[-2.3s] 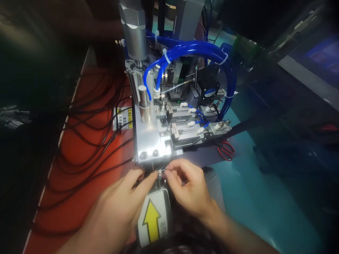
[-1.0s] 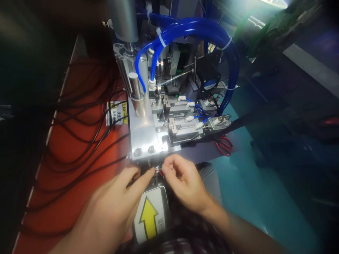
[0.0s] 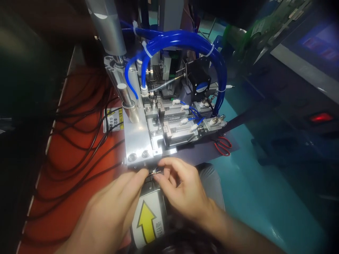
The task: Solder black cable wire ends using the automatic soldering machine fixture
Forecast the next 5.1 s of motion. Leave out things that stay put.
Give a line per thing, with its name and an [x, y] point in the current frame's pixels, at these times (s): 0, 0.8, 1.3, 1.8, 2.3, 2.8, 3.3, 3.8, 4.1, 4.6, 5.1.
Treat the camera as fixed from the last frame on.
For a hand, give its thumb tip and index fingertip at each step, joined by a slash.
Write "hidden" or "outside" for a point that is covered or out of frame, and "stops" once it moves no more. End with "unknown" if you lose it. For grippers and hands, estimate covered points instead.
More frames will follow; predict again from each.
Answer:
left hand: [128, 198]/[143, 174] [131, 199]/[147, 178] [128, 197]/[146, 179] [130, 196]/[145, 179] [134, 191]/[145, 178] [131, 193]/[145, 178] [132, 193]/[145, 179] [132, 191]/[144, 179] [134, 191]/[144, 178] [135, 192]/[149, 175] [133, 193]/[151, 175]
right hand: [159, 174]/[158, 171] [162, 171]/[162, 177] [163, 168]/[163, 173] [160, 170]/[161, 176] [160, 168]/[161, 172] [160, 169]/[161, 174] [159, 180]/[161, 185] [159, 173]/[163, 177] [161, 176]/[163, 180] [164, 174]/[165, 181] [163, 172]/[162, 179]

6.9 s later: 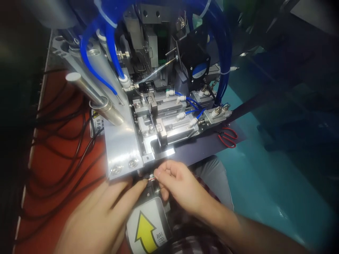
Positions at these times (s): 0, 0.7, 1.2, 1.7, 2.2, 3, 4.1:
black cable with stripped colored wire ends: [151, 177] [151, 179] [151, 179] [151, 179] [150, 182] [153, 181] [148, 185]
left hand: [123, 207]/[146, 183] [125, 201]/[143, 182] [124, 200]/[141, 184] [120, 199]/[142, 181] [109, 208]/[128, 192] [121, 198]/[144, 182] unknown
right hand: [153, 172]/[158, 181] [155, 172]/[159, 182] [153, 172]/[159, 184] [155, 174]/[161, 183] [151, 174]/[160, 182] [153, 171]/[161, 183] [148, 179]/[159, 183]

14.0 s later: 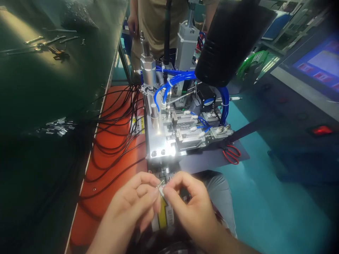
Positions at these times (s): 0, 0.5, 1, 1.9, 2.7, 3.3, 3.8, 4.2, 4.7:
black cable with stripped colored wire ends: [161, 186] [165, 188] [168, 195] [169, 181] [169, 182] [167, 179] [168, 173] [169, 170] [169, 170]
left hand: [159, 186]/[158, 187] [167, 191]/[160, 191] [168, 195]/[164, 198] [172, 180]/[160, 193] [171, 180]/[162, 193] [175, 179]/[163, 192] [157, 183]/[163, 181] [154, 180]/[165, 172] [153, 181]/[165, 171]
right hand: [165, 189]/[167, 199] [170, 189]/[170, 193] [172, 190]/[174, 196] [174, 183]/[175, 189] [171, 180]/[173, 187] [169, 180]/[177, 190] [171, 169]/[177, 179] [170, 166]/[175, 175] [170, 166]/[175, 175]

